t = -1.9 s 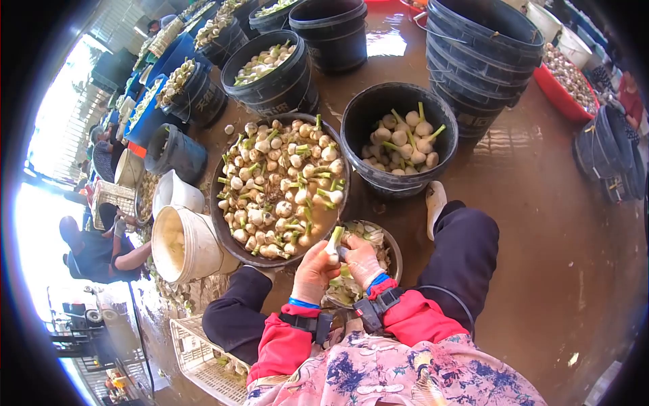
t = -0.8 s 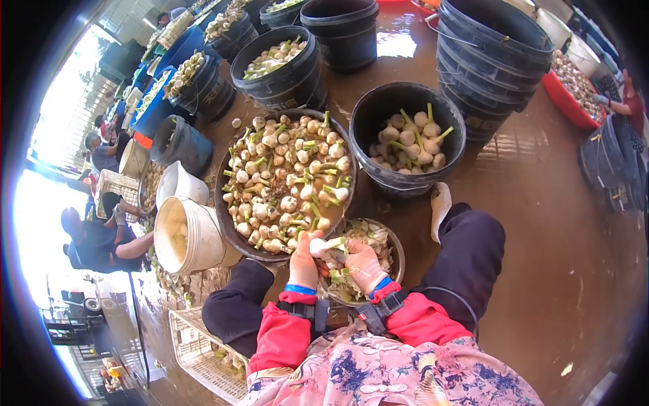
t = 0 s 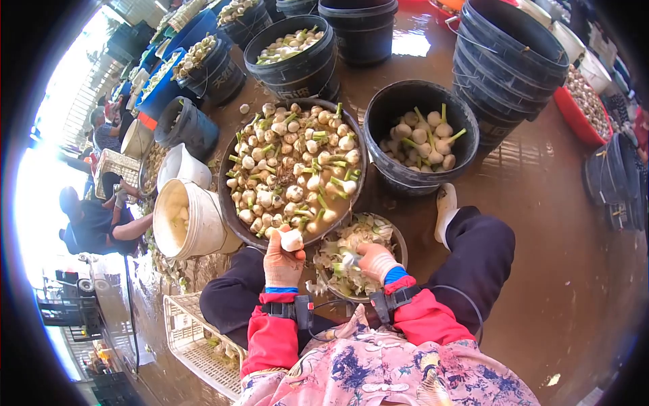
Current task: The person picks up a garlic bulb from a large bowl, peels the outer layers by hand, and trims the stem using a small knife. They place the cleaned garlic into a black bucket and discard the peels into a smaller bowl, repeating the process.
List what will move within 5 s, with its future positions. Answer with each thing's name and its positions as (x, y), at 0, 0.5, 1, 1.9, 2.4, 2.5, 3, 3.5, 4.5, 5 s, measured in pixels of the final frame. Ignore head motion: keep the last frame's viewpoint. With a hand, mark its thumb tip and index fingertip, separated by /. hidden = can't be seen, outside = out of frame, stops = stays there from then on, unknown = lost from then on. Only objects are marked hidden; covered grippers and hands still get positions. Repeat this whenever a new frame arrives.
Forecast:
small knife: (350, 259) (361, 240) (364, 233) (353, 236) (364, 235) (360, 236) (362, 239) (354, 240) (371, 232) (361, 241)
garlic bulb: (291, 241) (323, 243) hidden hidden hidden hidden hidden hidden hidden hidden
garlic bulb: (329, 215) (329, 215) (329, 215) (339, 233) (347, 235) (341, 237) (346, 242) (336, 244) (307, 254) (327, 250)
left hand: (273, 232)/(287, 228) (306, 232)/(312, 231) (317, 202)/(309, 203) (338, 242)/(338, 231) (351, 259)/(351, 237) (350, 253)/(338, 227) (354, 256)/(341, 232) (340, 246)/(331, 228) (291, 239)/(310, 238) (335, 249)/(329, 244)
right hand: (357, 261)/(354, 252) (357, 236)/(357, 227) (361, 230)/(363, 222) (351, 236)/(352, 217) (359, 232)/(356, 220) (357, 234)/(354, 222) (357, 235)/(355, 222) (352, 241)/(346, 228) (365, 233)/(359, 222) (345, 256)/(335, 237)

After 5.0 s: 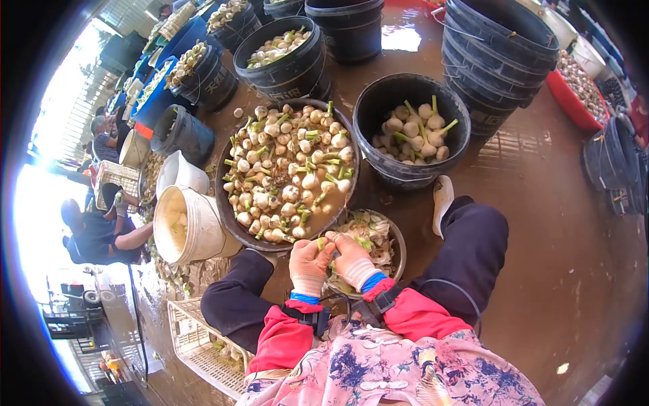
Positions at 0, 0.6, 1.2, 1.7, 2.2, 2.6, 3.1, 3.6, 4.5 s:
small knife: (355, 237) (344, 247) (355, 235) (359, 233) (349, 228) (346, 241) (353, 231) (360, 229) (374, 226)
garlic bulb: (321, 248) (298, 241) (397, 136) hidden hidden hidden hidden hidden hidden
garlic bulb: (343, 185) (343, 185) (343, 185) (343, 179) (328, 227) (342, 238) (335, 234) (316, 237) (292, 241)
left hand: (329, 246)/(323, 241) (280, 232)/(296, 229) (312, 160)/(315, 156) (348, 178)/(338, 179) (338, 229)/(316, 197) (345, 255)/(333, 222) (330, 231)/(329, 216) (298, 220)/(314, 221) (268, 236)/(292, 229)
right hand: (340, 253)/(329, 234) (357, 247)/(346, 237) (355, 236)/(351, 224) (356, 230)/(356, 223) (345, 225)/(348, 214) (343, 240)/(346, 224) (349, 231)/(344, 221) (330, 254)/(326, 247) (375, 218)/(371, 212)

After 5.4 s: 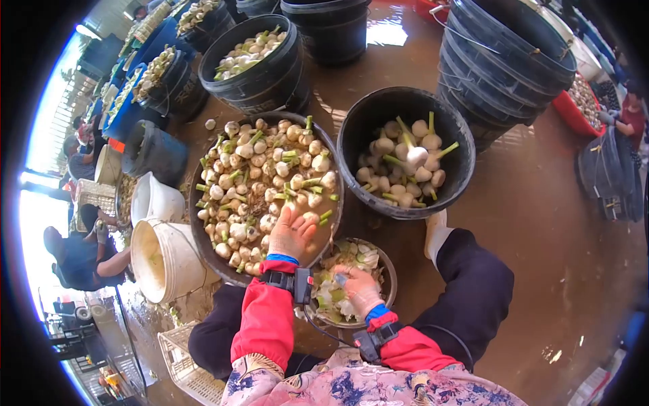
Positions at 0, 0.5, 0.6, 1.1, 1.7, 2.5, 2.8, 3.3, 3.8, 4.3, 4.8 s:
small knife: (341, 279) (344, 271) (345, 271) (337, 290) (337, 293) (333, 294) (341, 294) (338, 295) (341, 302) (327, 308) (337, 290)
garlic bulb: hidden (322, 233) (322, 237) (323, 295) (300, 295) (308, 302) (325, 301) (324, 303) (312, 308) (312, 303) (311, 317)
left hand: (283, 206)/(299, 205) (328, 221)/(324, 223) (320, 230)/(323, 227) (336, 309)/(329, 283) (278, 288)/(293, 279) (303, 308)/(299, 281) (333, 308)/(313, 284) (334, 312)/(307, 282) (290, 288)/(327, 301) (302, 287)/(304, 280) (297, 303)/(313, 303)
right hand: (338, 277)/(336, 270) (339, 269)/(339, 262) (341, 268)/(342, 260) (334, 289)/(331, 271) (332, 293)/(326, 277) (339, 293)/(334, 274) (332, 294)/(329, 273) (333, 295)/(328, 284) (335, 301)/(327, 287) (323, 308)/(318, 298) (344, 293)/(340, 280)

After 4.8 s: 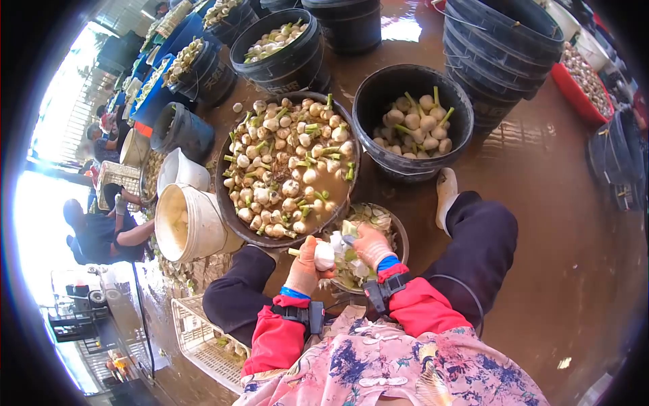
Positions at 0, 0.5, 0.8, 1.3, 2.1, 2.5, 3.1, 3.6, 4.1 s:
small knife: (349, 240) (342, 248) (342, 245) (332, 255) (336, 244) (343, 236) (333, 252) (353, 235) (358, 226)
garlic bulb: (322, 256) (331, 256) (320, 251) (316, 246) (322, 248) (325, 247) (315, 244) (342, 174) (430, 136)
left hand: (310, 238)/(326, 245) (332, 242)/(334, 239) (311, 238)/(315, 237) (299, 238)/(306, 233) (313, 250)/(310, 233) (319, 251)/(317, 231) (297, 243)/(312, 238) (321, 172)/(338, 170) (329, 205)/(332, 200)
right hand: (356, 242)/(352, 231) (342, 247)/(337, 228) (339, 242)/(334, 225) (340, 253)/(332, 234) (345, 249)/(335, 224) (343, 238)/(341, 223) (335, 247)/(328, 237) (350, 232)/(348, 227) (353, 219)/(353, 216)

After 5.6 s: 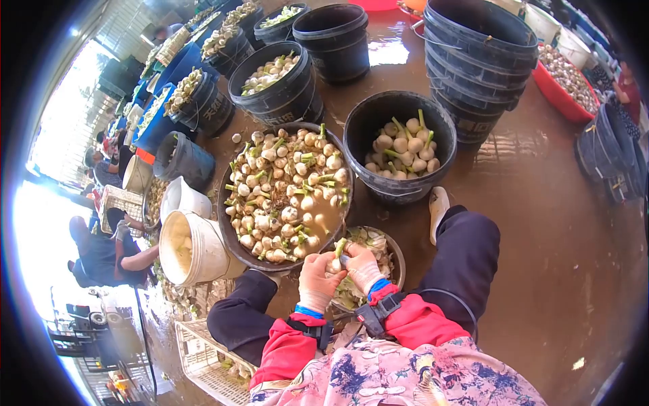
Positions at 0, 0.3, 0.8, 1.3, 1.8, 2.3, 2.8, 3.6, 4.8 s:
small knife: (344, 260) (346, 254) (343, 253) (340, 256) (366, 238) (353, 243) (352, 244) (354, 241) (341, 253)
garlic bulb: (334, 263) (330, 256) (330, 256) (324, 262) (294, 271) (313, 277) (270, 161) hidden hidden
garlic bulb: hidden hidden hidden hidden hidden hidden hidden (327, 213) (326, 256)
left hand: (343, 274)/(332, 256) (324, 255)/(327, 247) (340, 260)/(320, 237) (312, 253)/(314, 251) (277, 259)/(295, 253) (300, 263)/(314, 267) (260, 164)/(267, 160) (325, 211)/(324, 207) (316, 257)/(319, 246)
right hand: (338, 257)/(335, 246) (342, 251)/(338, 238) (339, 252)/(335, 244) (334, 255)/(332, 246) (362, 237)/(356, 231) (353, 246)/(348, 241) (352, 244)/(347, 240) (352, 241)/(352, 232) (340, 253)/(335, 241)

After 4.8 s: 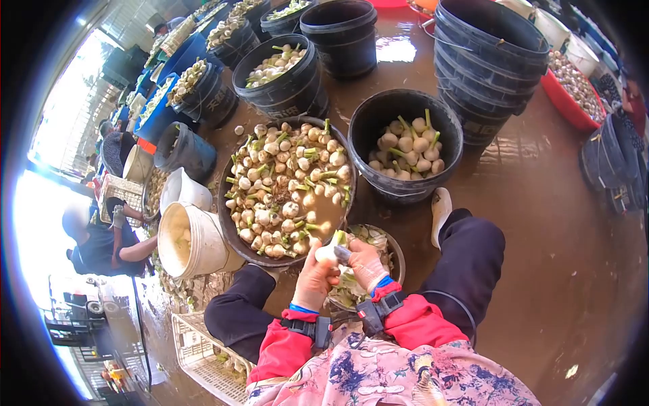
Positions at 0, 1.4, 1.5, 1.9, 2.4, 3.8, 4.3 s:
small knife: (342, 253) (331, 275) (330, 280) (348, 259) (350, 253) (343, 243) (347, 257)
garlic bulb: (327, 255) (315, 273) (318, 274) (291, 266) (341, 212) hidden hidden
garlic bulb: hidden hidden hidden hidden hidden (323, 243) (338, 265)
left hand: (317, 256)/(320, 244) (299, 259)/(313, 260) (298, 258)/(314, 260) (283, 257)/(300, 255) (330, 204)/(339, 197) (317, 243)/(319, 232) (348, 276)/(337, 247)
right hand: (341, 252)/(336, 239) (329, 273)/(324, 251) (327, 278)/(322, 260) (341, 268)/(334, 260) (349, 252)/(346, 243) (342, 244)/(343, 232) (345, 258)/(344, 249)

